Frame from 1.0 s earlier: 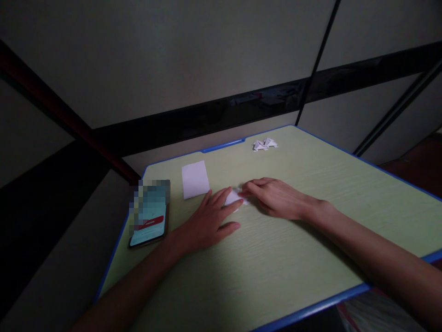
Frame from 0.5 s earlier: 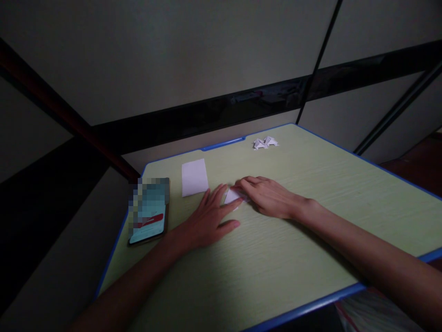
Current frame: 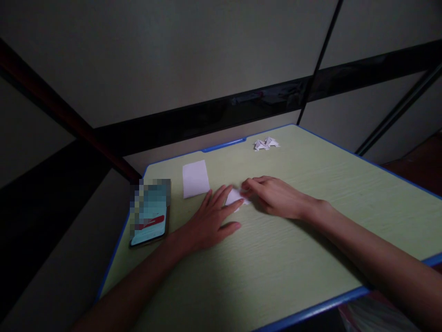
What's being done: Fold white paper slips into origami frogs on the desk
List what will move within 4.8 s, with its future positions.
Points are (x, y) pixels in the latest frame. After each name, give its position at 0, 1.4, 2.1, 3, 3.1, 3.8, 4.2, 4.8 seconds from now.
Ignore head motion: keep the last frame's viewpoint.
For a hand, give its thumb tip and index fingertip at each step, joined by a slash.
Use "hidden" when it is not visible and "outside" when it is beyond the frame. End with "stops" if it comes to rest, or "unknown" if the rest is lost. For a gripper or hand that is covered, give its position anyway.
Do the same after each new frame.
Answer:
left hand: (238, 227)/(243, 202) (235, 225)/(242, 204) (235, 224)/(242, 216) (235, 224)/(238, 222) (234, 224)/(237, 222) (235, 224)/(247, 210) (236, 223)/(247, 213) (237, 223)/(247, 214)
right hand: (259, 197)/(245, 194) (250, 202)/(247, 204) (252, 200)/(247, 205) (245, 196)/(246, 187) (246, 196)/(247, 188) (246, 195)/(248, 190) (246, 195)/(249, 185) (246, 195)/(249, 186)

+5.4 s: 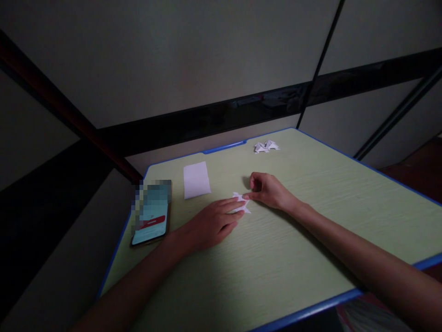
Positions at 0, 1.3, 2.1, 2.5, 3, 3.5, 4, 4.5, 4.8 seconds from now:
white origami frog: (241, 204) (241, 203) (242, 203) (241, 201) (243, 203) (238, 206) (234, 196) (230, 195) (228, 194)
left hand: (238, 223)/(249, 215) (238, 239)/(248, 221) (237, 235)/(246, 221) (246, 235)/(249, 217) (238, 227)/(246, 215) (231, 215)/(238, 207) (230, 201)/(225, 190) (228, 197)/(223, 207) (227, 196)/(222, 206)
right hand: (245, 197)/(253, 190) (242, 195)/(252, 192) (245, 197)/(254, 189) (245, 197)/(255, 192) (243, 193)/(247, 196) (242, 203)/(244, 197) (234, 196)/(245, 197) (233, 196)/(240, 198) (236, 195)/(238, 199)

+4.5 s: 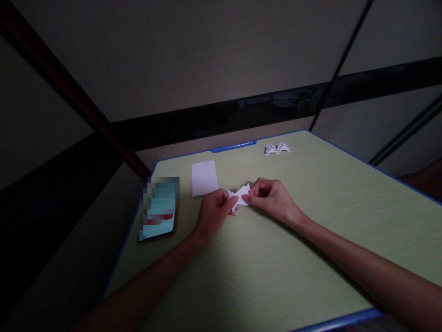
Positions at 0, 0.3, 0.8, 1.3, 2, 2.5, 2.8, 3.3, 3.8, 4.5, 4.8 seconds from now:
white origami frog: (240, 196) (238, 195) (238, 195) (242, 202) (244, 197) (240, 201) (238, 197) (240, 196) (242, 190) (290, 151) (292, 149)
left hand: (238, 198)/(232, 208) (236, 197)/(231, 207) (236, 195)/(232, 206) (242, 201)/(240, 209) (236, 194)/(237, 202) (238, 198)/(237, 203) (234, 194)/(233, 194) (231, 191)/(234, 190) (223, 188)/(229, 192) (228, 192)/(233, 196) (230, 192)/(233, 198)
right hand: (242, 197)/(250, 199) (246, 197)/(248, 201) (245, 198)/(250, 201) (242, 202)/(252, 203) (244, 198)/(253, 203) (244, 200)/(255, 205) (249, 190)/(246, 184) (245, 210)/(242, 192) (247, 202)/(246, 186) (288, 157)/(296, 151) unknown

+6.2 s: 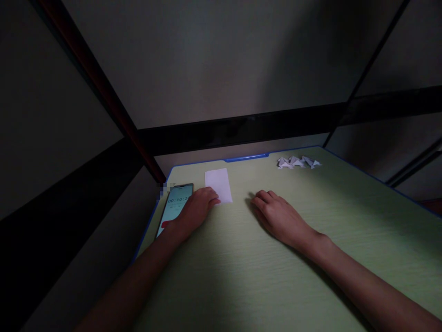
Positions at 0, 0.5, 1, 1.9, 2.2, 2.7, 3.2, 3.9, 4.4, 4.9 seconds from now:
white paper slip: (218, 185) (223, 188) (224, 188) (223, 186) (225, 187) (220, 189) (226, 190) (229, 191) stops
left hand: (219, 200)/(219, 201) (223, 204)/(226, 202) (224, 205)/(227, 203) (221, 201)/(223, 205) (223, 201)/(222, 205) (234, 196)/(236, 206) (235, 192)/(236, 205) (237, 197)/(237, 207) stops
right hand: (255, 208)/(255, 210) (248, 217)/(236, 198) (247, 216)/(238, 197) (247, 211)/(242, 194) (248, 209)/(244, 196) (244, 213)/(242, 194) (243, 213)/(241, 196) (244, 213)/(237, 203) (244, 213)/(234, 202) (240, 210)/(235, 202)

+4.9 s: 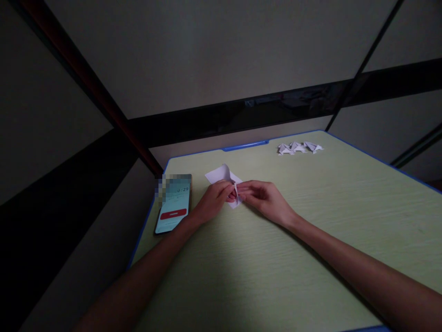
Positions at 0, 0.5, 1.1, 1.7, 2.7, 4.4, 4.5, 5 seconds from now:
white paper slip: (230, 182) (239, 179) (244, 179) (246, 190) (261, 162) (240, 190) (247, 198) (248, 195)
stack of white paper slips: (223, 185) (223, 185) (223, 185) (223, 185) (231, 183) (214, 175) stops
left hand: (235, 186)/(236, 197) (232, 185)/(230, 189) (247, 200)/(243, 199) (258, 214)/(246, 213) (228, 188)/(222, 188) (244, 196)/(243, 191) (253, 205)/(253, 198) (242, 190)/(241, 197)
right hand: (240, 198)/(235, 191) (247, 188)/(248, 176) (246, 190)/(255, 200) (247, 224)/(265, 215) (273, 167)/(279, 168) (254, 196)/(258, 197) (253, 193)/(260, 198) (252, 189)/(264, 195)

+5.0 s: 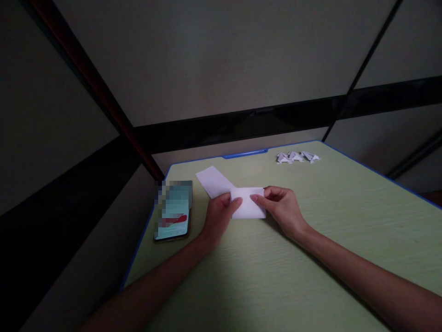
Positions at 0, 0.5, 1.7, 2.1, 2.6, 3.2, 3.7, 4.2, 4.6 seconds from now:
white paper slip: (248, 203) (247, 202) (252, 208) (252, 215) (250, 208) (245, 202) stops
left hand: (241, 198)/(241, 205) (241, 199)/(241, 206) (246, 207)/(242, 216) (249, 210)/(242, 223) (245, 204)/(245, 214) (240, 198)/(240, 210) (238, 196)/(236, 209) (239, 197)/(236, 209) (236, 196)/(238, 205)
right hand: (252, 197)/(263, 203) (251, 196)/(260, 203) (255, 195)/(269, 185) (252, 202)/(259, 184) (245, 204)/(248, 205) (248, 200)/(251, 199) (251, 195)/(260, 197) (256, 187)/(257, 198) (249, 193)/(252, 207)

